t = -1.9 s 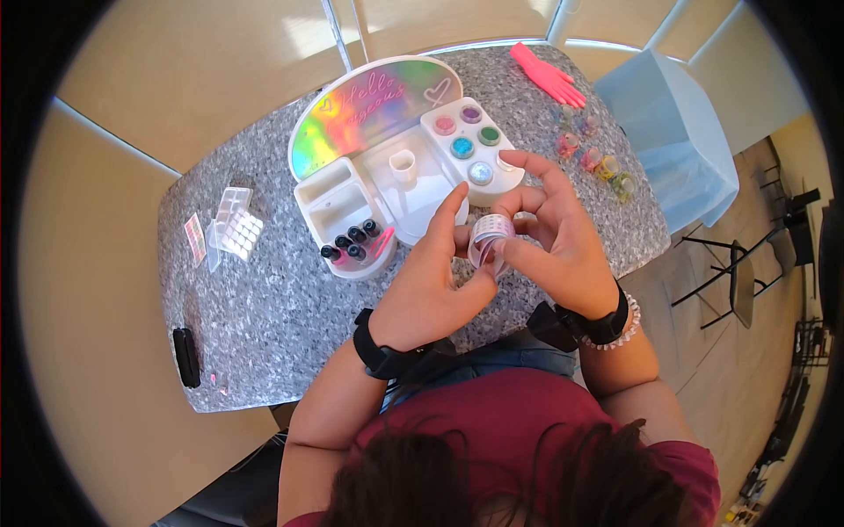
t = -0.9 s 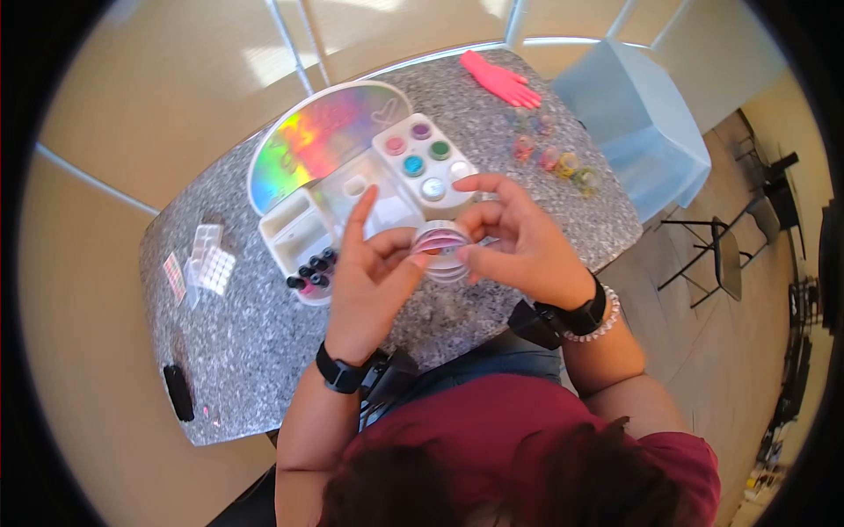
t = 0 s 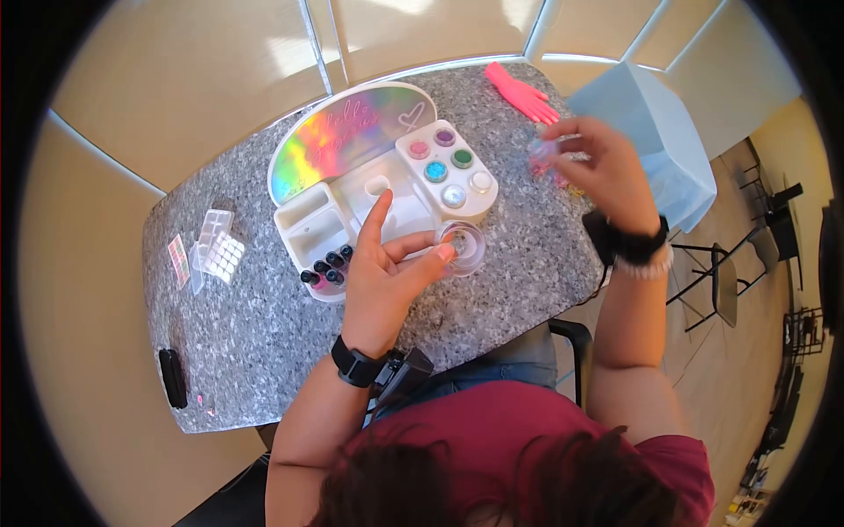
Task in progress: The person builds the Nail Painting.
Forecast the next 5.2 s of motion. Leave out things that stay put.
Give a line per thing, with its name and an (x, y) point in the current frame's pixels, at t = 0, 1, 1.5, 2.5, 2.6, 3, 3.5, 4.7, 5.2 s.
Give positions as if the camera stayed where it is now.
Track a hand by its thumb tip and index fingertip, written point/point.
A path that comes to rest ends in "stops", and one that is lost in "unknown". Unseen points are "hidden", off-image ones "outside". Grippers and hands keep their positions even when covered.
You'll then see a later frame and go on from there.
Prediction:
purple patterned nail foil roll: (460, 248) (458, 249) (463, 255) (452, 239) (457, 239) (438, 240) (457, 254) (453, 252) (451, 246)
pale lilac nail foil roll: (543, 149) (465, 249) (467, 260) hidden hidden hidden hidden hidden hidden
left hand: (442, 245)/(392, 194) (447, 255)/(401, 197) (461, 271)/(418, 202) (441, 253)/(356, 180) (467, 265)/(385, 182) (439, 246)/(329, 158) (448, 277)/(376, 163) (456, 270)/(385, 172) (442, 273)/(367, 176)
right hand: (552, 157)/(545, 136) (469, 264)/(460, 225) (466, 255)/(472, 181) (452, 249)/(465, 169) (455, 243)/(467, 157) (445, 266)/(458, 169) (469, 268)/(483, 158) (467, 255)/(489, 184) (475, 249)/(498, 182)

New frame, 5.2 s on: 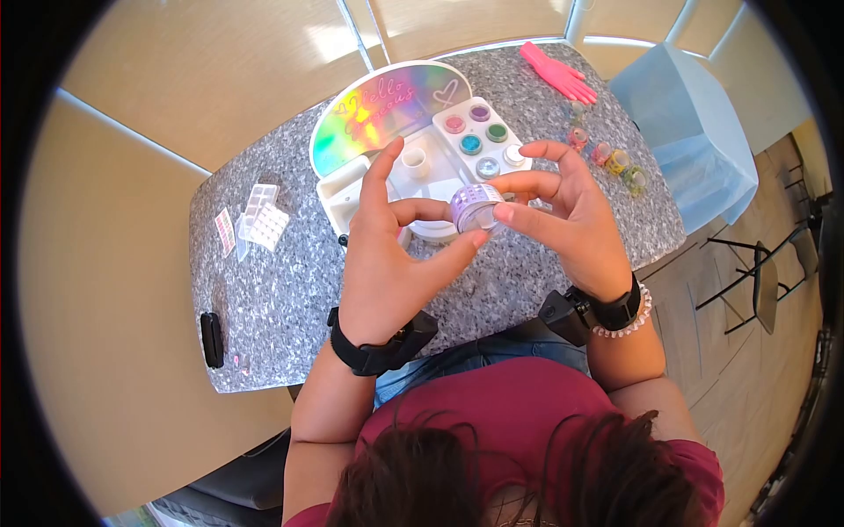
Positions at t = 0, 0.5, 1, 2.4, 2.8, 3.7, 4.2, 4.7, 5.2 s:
purple patterned nail foil roll: (476, 208) (471, 204) (469, 202) (457, 212) (455, 208) (472, 203) (352, 204) (345, 211) (353, 217)
pale blue nail foil roll: (575, 116) (575, 116) hidden (470, 213) (464, 209) hidden hidden hidden hidden
left hand: (467, 235)/(397, 143) (462, 206)/(396, 148) (454, 198)/(403, 154) (456, 211)/(388, 162) (455, 209)/(387, 162) (463, 222)/(404, 147) (354, 225)/(286, 152) (343, 226)/(336, 202) (301, 197)/(302, 178)
right hand: (496, 210)/(523, 149) (494, 216)/(516, 158) (580, 113)/(566, 103) (483, 222)/(475, 203) (481, 222)/(470, 206) (471, 224)/(482, 152) (452, 248)/(465, 141) (600, 194)/(613, 148) (638, 189)/(648, 155)

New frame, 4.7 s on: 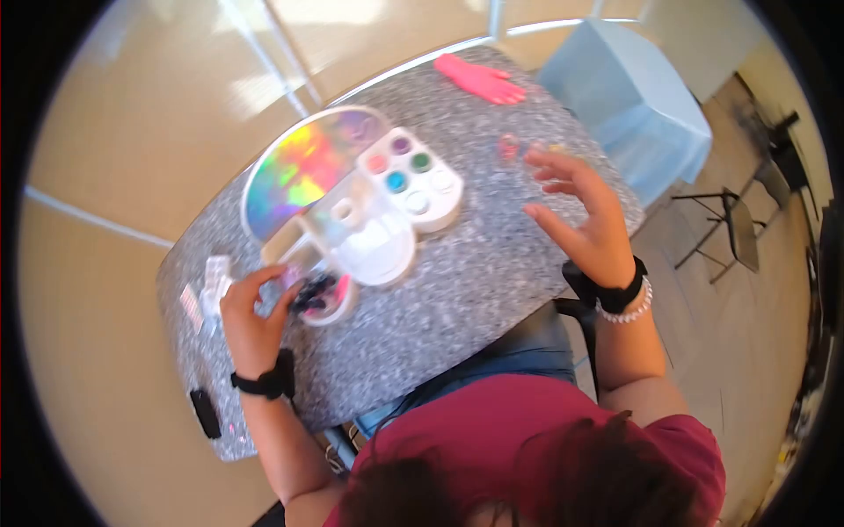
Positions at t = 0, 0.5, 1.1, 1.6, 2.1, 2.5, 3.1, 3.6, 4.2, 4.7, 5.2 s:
green patterned nail foil roll: (575, 177) (589, 175) (430, 254) (430, 267) (435, 275) (432, 270) (417, 269) (418, 263) (400, 262) (415, 277) (422, 259)
yellow patterned nail foil roll: (555, 159) (555, 159) (555, 159) (555, 159) (559, 156) (572, 157) (438, 263) (442, 256) (426, 267) (429, 268) (432, 252)
left hand: (292, 291)/(279, 270) (242, 281)/(237, 262) (428, 265)/(418, 236) (419, 275)/(398, 220) (431, 273)/(428, 249) (424, 261)/(427, 245) (406, 253)/(413, 243) (400, 260)/(402, 242) (394, 272)/(382, 241) (416, 283)/(394, 242) (407, 266)/(403, 239)
right hand: (533, 210)/(538, 158) (582, 182)/(586, 143) (443, 283)/(438, 225) (440, 283)/(433, 225) (542, 166)/(549, 134) (566, 172)/(561, 148) (436, 284)/(418, 265) (438, 275)/(414, 244) (434, 281)/(407, 272) (435, 286)/(421, 262) (528, 161)/(529, 133)

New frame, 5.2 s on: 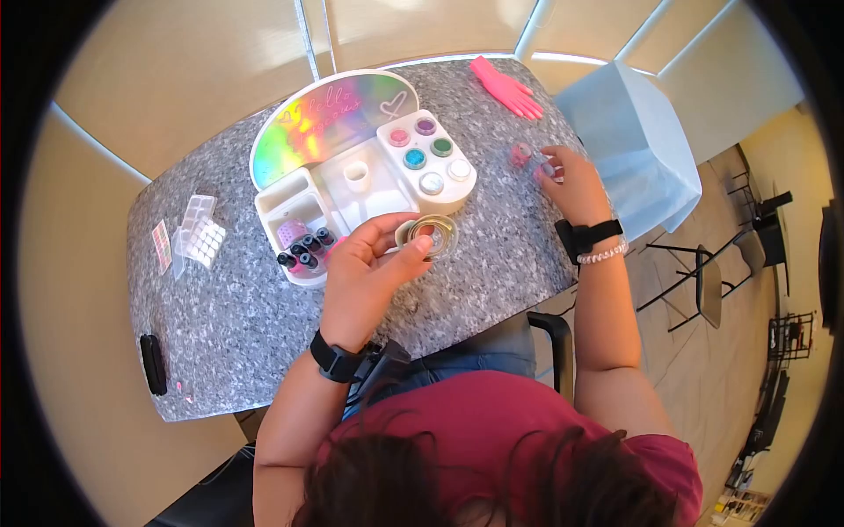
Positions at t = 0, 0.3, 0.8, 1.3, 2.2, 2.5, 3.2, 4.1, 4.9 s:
green patterned nail foil roll: (430, 236) (434, 238) (434, 246) (425, 245) (434, 258) (425, 258) (418, 246) (419, 249) (412, 243)
pink patterned nail foil roll: (521, 155) (519, 156) (471, 219) (462, 226) (480, 215) (470, 218) (451, 244) (440, 247) (426, 243)
left hand: (419, 237)/(416, 211) (425, 239)/(423, 217) (421, 248)/(424, 227) (419, 247)/(421, 217) (423, 253)/(425, 233) (408, 237)/(423, 230) (419, 251)/(404, 216) (419, 257)/(406, 218) (413, 252)/(391, 216)
right hand: (539, 173)/(545, 148) (523, 162)/(522, 134) (476, 223)/(475, 194) (465, 240)/(464, 202) (495, 212)/(478, 193) (482, 214)/(467, 197) (451, 260)/(443, 235) (445, 252)/(438, 233) (438, 258)/(433, 243)

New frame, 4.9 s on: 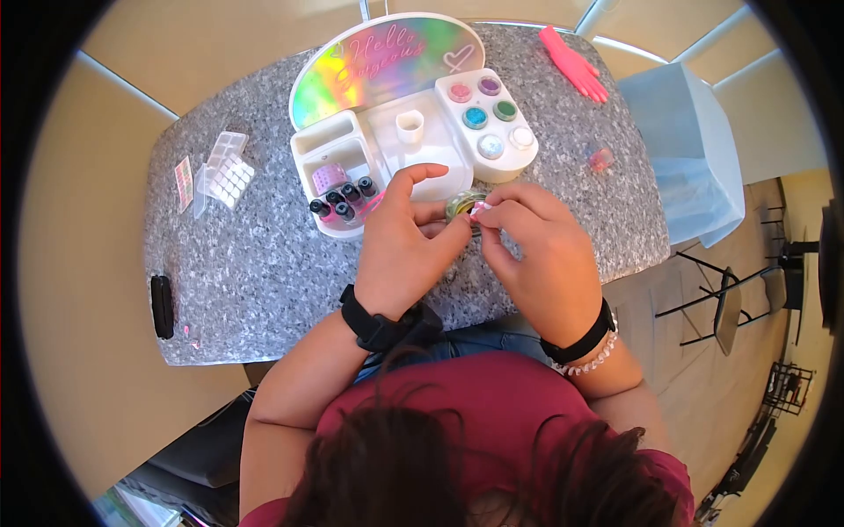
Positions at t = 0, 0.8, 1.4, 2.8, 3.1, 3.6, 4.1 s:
green patterned nail foil roll: (464, 208) (462, 204) (476, 200) (473, 230) (485, 241) stops
pink and orange patterned nail foil roll: (600, 161) (600, 161) (600, 161) (498, 228) (505, 214) (485, 221) (477, 228)
left hand: (464, 218)/(443, 175) (462, 211)/(433, 158) (457, 204)/(450, 164) (476, 233)/(475, 210) (477, 229)/(462, 192) (473, 236)/(484, 198) (470, 247)/(477, 205)
right hand: (493, 230)/(491, 212) (478, 233)/(480, 212) (485, 231)/(490, 200) (504, 232)/(498, 215) (506, 228)/(512, 199) (487, 241)/(513, 188) (510, 217)/(525, 166)

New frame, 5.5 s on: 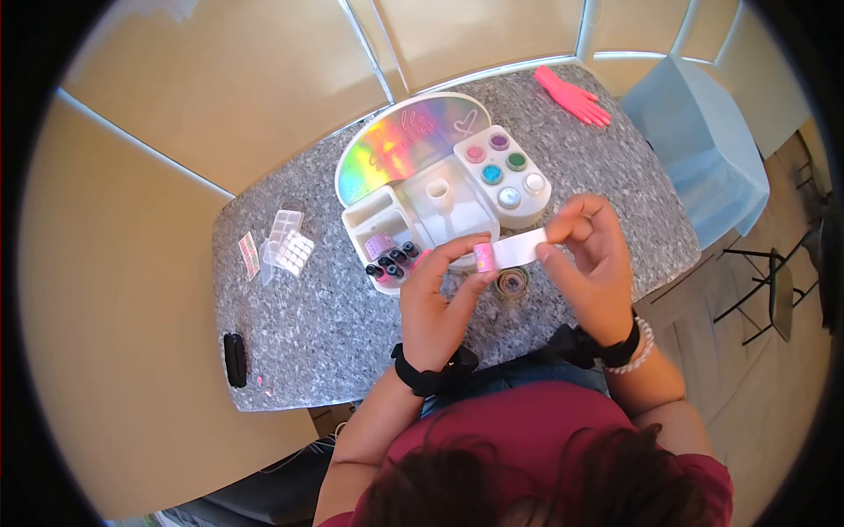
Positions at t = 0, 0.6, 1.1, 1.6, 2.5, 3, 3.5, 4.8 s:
green patterned nail foil roll: (512, 282) (512, 282) (512, 282) (512, 282) (478, 288) (386, 221) (377, 234) (385, 242)
pink and orange patterned nail foil roll: (491, 256) (487, 262) (518, 310) (510, 278) hidden hidden hidden hidden
left hand: (487, 268)/(476, 236) (470, 260)/(497, 236) (510, 311)/(522, 288) (493, 297)/(485, 259) (481, 295)/(460, 238) (316, 298)/(304, 276) (311, 320)/(304, 304) (303, 380)/(295, 368)
right hand: (535, 249)/(551, 211) (505, 283)/(507, 267) (529, 312)/(536, 304) (522, 277)/(518, 271) (494, 298)/(470, 275) (397, 228)/(386, 206) (390, 240)/(372, 218) (393, 220)/(392, 220)

